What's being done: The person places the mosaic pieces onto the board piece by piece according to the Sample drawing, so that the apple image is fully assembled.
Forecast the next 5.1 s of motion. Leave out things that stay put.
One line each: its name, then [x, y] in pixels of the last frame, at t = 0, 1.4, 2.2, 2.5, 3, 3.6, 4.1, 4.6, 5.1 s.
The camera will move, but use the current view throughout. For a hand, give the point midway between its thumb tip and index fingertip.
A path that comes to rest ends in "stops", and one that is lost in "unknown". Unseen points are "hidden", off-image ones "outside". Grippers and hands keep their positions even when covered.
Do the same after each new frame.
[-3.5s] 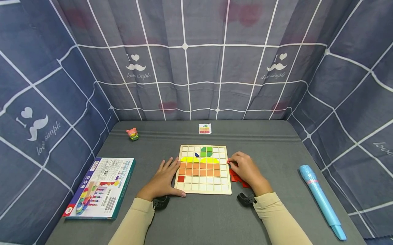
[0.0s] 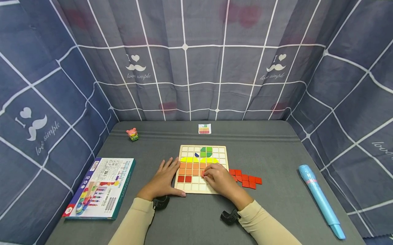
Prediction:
red square tile: [204, 174] [195, 179] stops
red square tile: [232, 172] [232, 172] [224, 168] [204, 177] [202, 179] stops
red square tile: [238, 172] [238, 172] [238, 172] [238, 172] [238, 172] [241, 171] [239, 171] [225, 172] [209, 179]
right hand: [203, 178] [232, 173] [223, 171] [204, 181] [203, 185] [237, 172] [238, 174] [223, 177] [206, 185]

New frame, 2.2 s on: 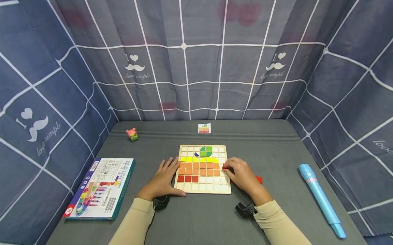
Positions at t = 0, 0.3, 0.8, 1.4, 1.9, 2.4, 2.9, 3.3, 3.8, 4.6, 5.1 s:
red square tile: [224, 168] [204, 176] [202, 179] stops
red square tile: [238, 172] [238, 172] [238, 172] [241, 170] [239, 171] [225, 172] [209, 179] stops
red square tile: [246, 177] [246, 177] [246, 177] [246, 177] [246, 177] [246, 177] [246, 177] [246, 177] [246, 175] [233, 174] [216, 179]
right hand: [223, 171] [203, 181] [203, 185] [237, 172] [238, 174] [223, 176] [206, 185] [215, 184] [243, 177] [232, 176] [214, 184]

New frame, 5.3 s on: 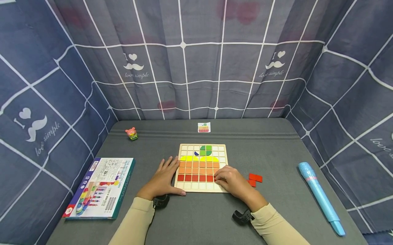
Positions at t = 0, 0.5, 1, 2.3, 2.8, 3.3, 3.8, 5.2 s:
red quarter-circle tile: [233, 178] [233, 178] [233, 177] [231, 174] [219, 176] [193, 179] [181, 184] [180, 184]
right hand: [214, 183] [232, 175] [230, 179] [230, 177] [217, 180] [192, 182] [174, 183] [203, 176]

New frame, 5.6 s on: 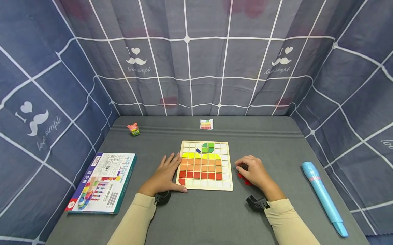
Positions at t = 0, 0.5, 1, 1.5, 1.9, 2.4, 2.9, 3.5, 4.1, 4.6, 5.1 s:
red square tile: [247, 182] [248, 182] [248, 181] [245, 176] [211, 184] [190, 183] stops
red square tile: [256, 177] [256, 177] [256, 177] [256, 177] [256, 177] [256, 177] [256, 177] [256, 177] [257, 178] [258, 177] [249, 169]
right hand: [235, 168] [241, 178] [246, 182] [243, 178] [210, 187] [187, 187] [186, 190] [218, 175] [252, 182] [255, 179] [244, 172]

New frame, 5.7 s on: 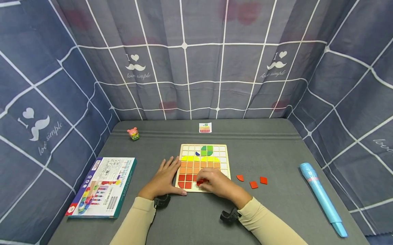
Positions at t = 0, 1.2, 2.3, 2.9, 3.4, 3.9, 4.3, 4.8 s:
red square tile: [263, 180] [263, 180] [236, 176] [203, 184] stops
right hand: [197, 186] [254, 172] [233, 178] [199, 187] [208, 186] [238, 178] [252, 188] [248, 188]

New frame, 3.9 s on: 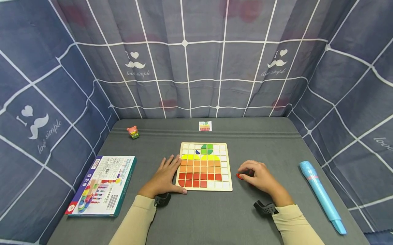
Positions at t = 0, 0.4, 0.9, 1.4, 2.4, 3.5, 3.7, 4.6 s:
red square tile: [254, 183] [254, 183] [249, 183] [228, 183] [211, 184] stops
right hand: [238, 177] [252, 187] [249, 186] [228, 187] [216, 184] [237, 177] stops

